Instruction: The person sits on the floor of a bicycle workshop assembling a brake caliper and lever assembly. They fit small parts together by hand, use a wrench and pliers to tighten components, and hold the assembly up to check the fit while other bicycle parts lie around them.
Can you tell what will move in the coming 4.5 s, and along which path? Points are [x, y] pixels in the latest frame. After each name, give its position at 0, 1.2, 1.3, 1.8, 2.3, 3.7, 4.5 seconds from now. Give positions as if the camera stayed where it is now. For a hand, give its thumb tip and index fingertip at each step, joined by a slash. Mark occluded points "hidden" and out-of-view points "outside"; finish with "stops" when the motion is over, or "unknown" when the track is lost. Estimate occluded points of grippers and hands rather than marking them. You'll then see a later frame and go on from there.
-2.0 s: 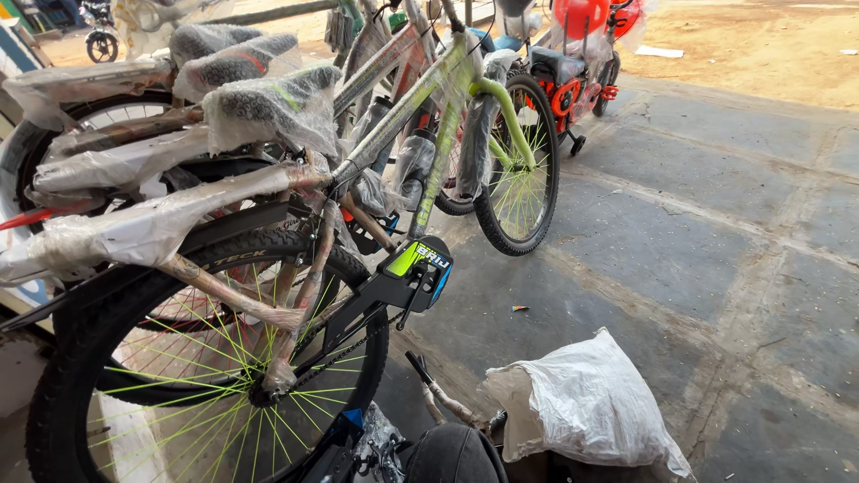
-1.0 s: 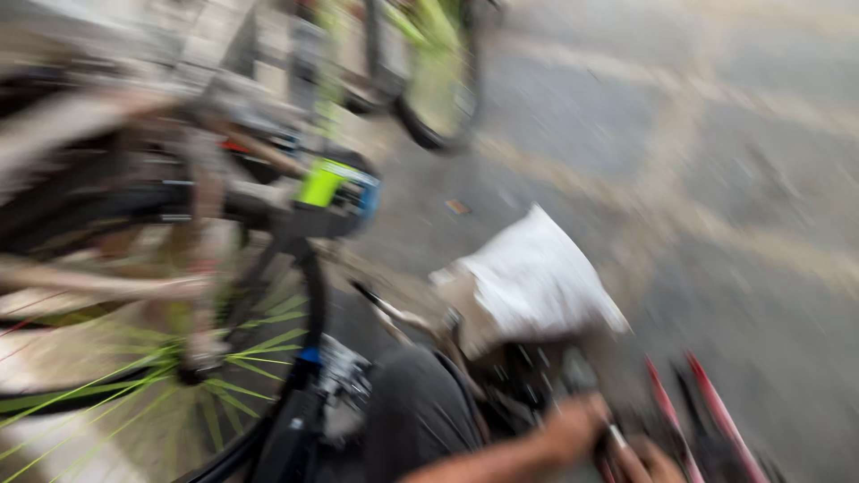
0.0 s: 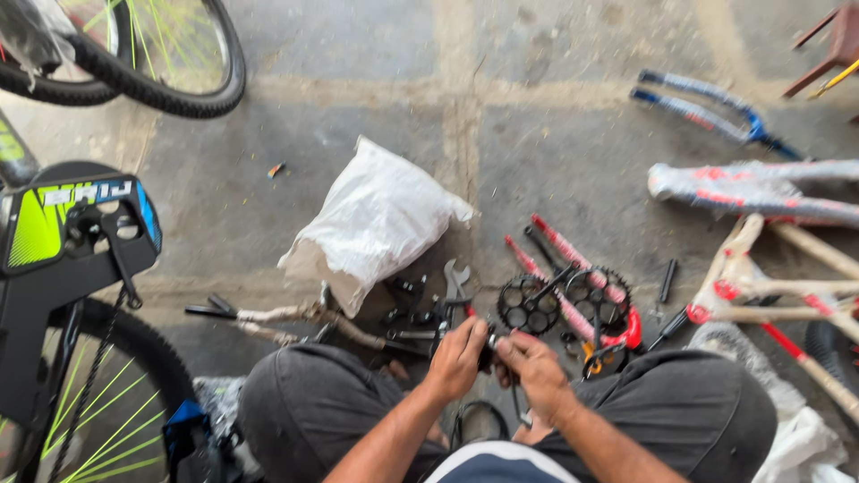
silver socket wrench: [510, 352] [535, 354] [538, 354] [549, 347] [541, 341] [553, 283] [520, 354]
left hand: [482, 324]/[482, 340] [489, 303]/[520, 328] [486, 303]/[520, 329] [486, 287]/[525, 309] [481, 309]/[509, 320] [484, 322]/[490, 321] [489, 331]/[490, 329]
right hand: [497, 348]/[498, 363] [496, 354]/[502, 352] [500, 355]/[503, 352] [508, 348]/[504, 329] [491, 345]/[496, 334] [494, 340]/[502, 335] [487, 353]/[492, 353]

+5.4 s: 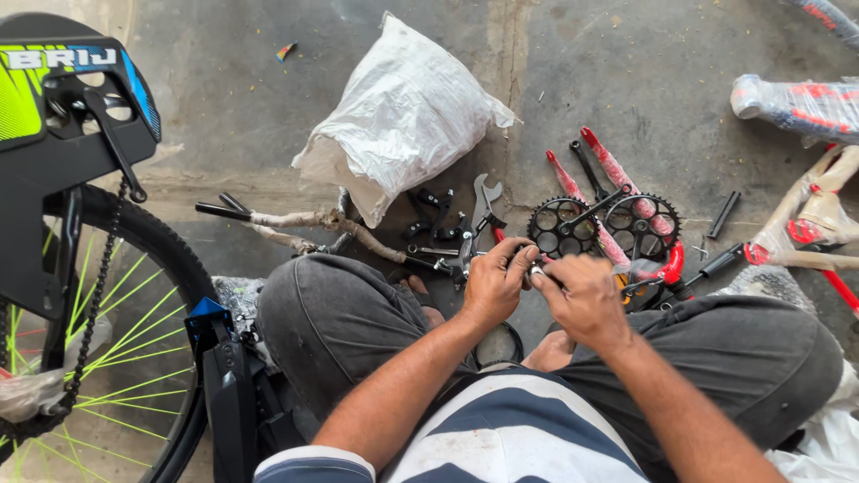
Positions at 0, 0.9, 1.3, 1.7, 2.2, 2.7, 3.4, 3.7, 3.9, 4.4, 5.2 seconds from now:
black brake lever: [525, 262] [522, 267] [493, 252] [459, 224] [377, 191] [299, 317] [273, 350] [295, 312] hidden hidden hidden
silver socket wrench: [570, 276] [571, 289] [592, 260] [574, 278] [562, 278] [570, 285] [513, 301] [486, 309] stops
silver brake caliper with black pads: [468, 247] [468, 247] [468, 247] [449, 232] [412, 223] [232, 358] [232, 358] hidden hidden hidden hidden
left hand: [534, 250]/[535, 250] [531, 256]/[529, 253] [521, 273]/[509, 271] [475, 220]/[467, 218] [348, 173]/[374, 170] [322, 318]/[302, 302] [286, 338]/[274, 333] [312, 304]/[303, 296] [285, 273]/[283, 267] [502, 272]/[501, 251] [497, 354]/[508, 342]
right hand: [538, 283]/[545, 281] [528, 278]/[529, 279] [535, 271]/[546, 267] [520, 274]/[529, 269] [512, 278]/[522, 273] [515, 301]/[519, 293] [486, 302]/[488, 292] [487, 306]/[485, 282] [557, 291]/[560, 261] [677, 400]/[691, 392] [571, 436]/[578, 428]

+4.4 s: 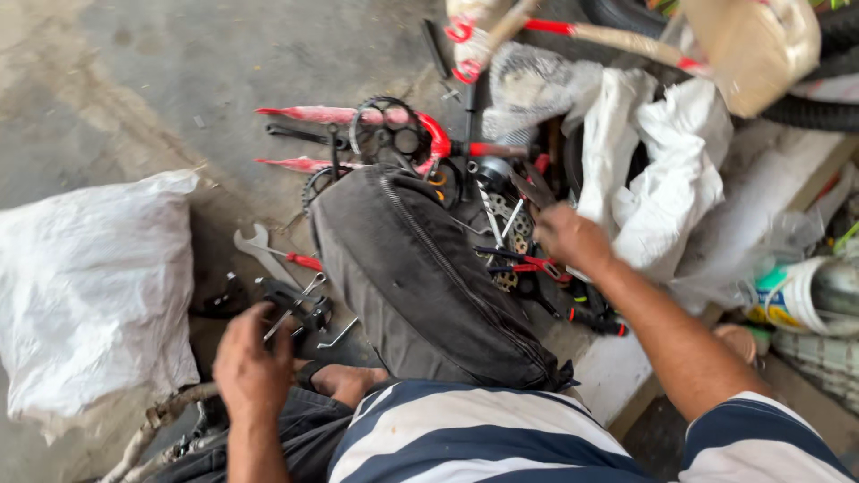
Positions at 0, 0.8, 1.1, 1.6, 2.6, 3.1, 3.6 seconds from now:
left hand: [287, 322]/[268, 308] [288, 450]/[290, 425] outside/[310, 469] unknown
right hand: [528, 232]/[533, 213] [506, 326]/[509, 310] [510, 327]/[512, 310] [504, 306]/[506, 291] [497, 245]/[490, 239] [540, 451]/[514, 466] [532, 475]/outside

